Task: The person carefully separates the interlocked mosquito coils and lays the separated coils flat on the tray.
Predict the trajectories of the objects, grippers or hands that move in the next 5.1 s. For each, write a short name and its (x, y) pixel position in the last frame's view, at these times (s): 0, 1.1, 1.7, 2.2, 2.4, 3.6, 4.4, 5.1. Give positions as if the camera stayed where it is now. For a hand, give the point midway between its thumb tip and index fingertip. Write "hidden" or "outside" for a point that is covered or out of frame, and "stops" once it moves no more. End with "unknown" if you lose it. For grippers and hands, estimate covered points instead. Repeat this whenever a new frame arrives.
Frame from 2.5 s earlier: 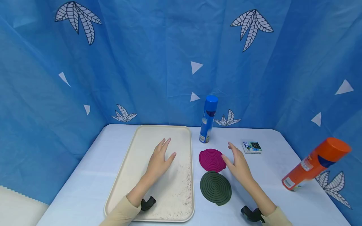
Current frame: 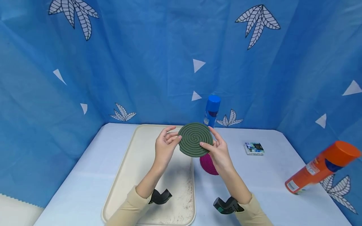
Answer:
left hand: (179, 133) (196, 144) (200, 148) (200, 146) (198, 144) (199, 151) (198, 148) (194, 147)
right hand: (206, 135) (206, 132) (205, 134) (206, 134) (203, 137) (203, 137) (202, 137) (202, 141)

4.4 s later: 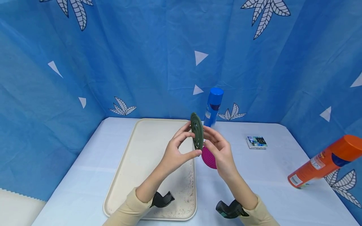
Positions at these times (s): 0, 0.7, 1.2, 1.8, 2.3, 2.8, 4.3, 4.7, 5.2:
green mosquito coil: (196, 132) (196, 136) (193, 137) (199, 142) (192, 137) (185, 134) (185, 137) (182, 133) (184, 142)
green mosquito coil: (198, 132) (199, 137) (203, 137) (201, 143) (201, 141) (211, 137) (212, 139) (210, 139) (214, 143)
left hand: (200, 145) (196, 144) (195, 137) (198, 140) (190, 135) (180, 130) (176, 128) (173, 126) (178, 130)
right hand: (204, 134) (204, 138) (205, 138) (202, 139) (206, 136) (219, 130) (221, 129) (219, 130) (218, 132)

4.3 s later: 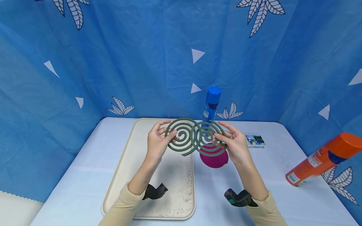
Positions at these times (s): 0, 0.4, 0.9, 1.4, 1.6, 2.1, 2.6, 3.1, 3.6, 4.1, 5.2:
green mosquito coil: (182, 136) (179, 132) (180, 140) (179, 132) (179, 133) (175, 129) (169, 124) (154, 124) (148, 133) stops
green mosquito coil: (209, 137) (207, 137) (211, 141) (206, 134) (207, 134) (204, 135) (201, 135) (200, 135) (196, 137) (191, 140) (175, 134)
left hand: (173, 126) (169, 125) (175, 128) (170, 124) (171, 125) (166, 122) (160, 120) (145, 121) (136, 131) (136, 132) (134, 128)
right hand: (218, 127) (216, 128) (215, 130) (217, 128) (216, 128) (214, 130) (213, 130) (211, 131) (208, 132) (202, 135) (181, 128)

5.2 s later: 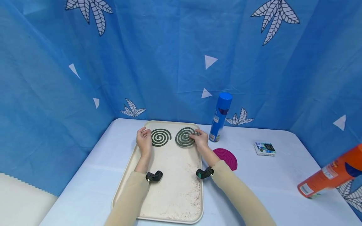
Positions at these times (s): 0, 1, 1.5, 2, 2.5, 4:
magenta mosquito coil: (226, 159) (226, 159) (228, 162) (225, 153) (217, 140) (221, 140)
magenta mosquito coil: (226, 159) (226, 159) (228, 162) (225, 153) (217, 140) (223, 141)
left hand: (146, 129) (193, 141) (214, 155) (207, 148) (197, 139) (210, 150)
right hand: (191, 132) (228, 148) (232, 154) (232, 148) (222, 140) (218, 142)

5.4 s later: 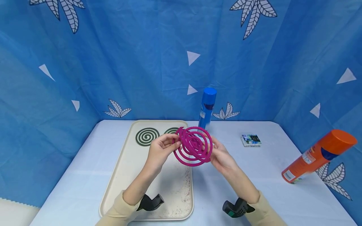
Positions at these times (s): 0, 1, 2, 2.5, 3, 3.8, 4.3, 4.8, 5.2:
magenta mosquito coil: (192, 146) (198, 160) (189, 146) (190, 145) (192, 142) (190, 140) (188, 139) (172, 136) (148, 149)
magenta mosquito coil: (194, 146) (200, 159) (192, 145) (194, 143) (195, 142) (192, 140) stops
left hand: (179, 142) (187, 153) (179, 142) (180, 142) (177, 139) (173, 137) (171, 135) (155, 134) (132, 145)
right hand: (205, 140) (201, 139) (207, 136) (212, 135) (213, 135) (212, 138) (210, 139) stops

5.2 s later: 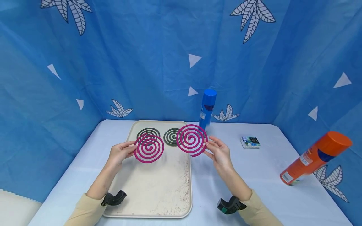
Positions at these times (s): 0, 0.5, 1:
magenta mosquito coil: (149, 148) (142, 160) (141, 163)
magenta mosquito coil: (192, 140) (186, 146) (176, 157)
left hand: (133, 144) (129, 157) (126, 156)
right hand: (208, 140) (202, 145) (190, 155)

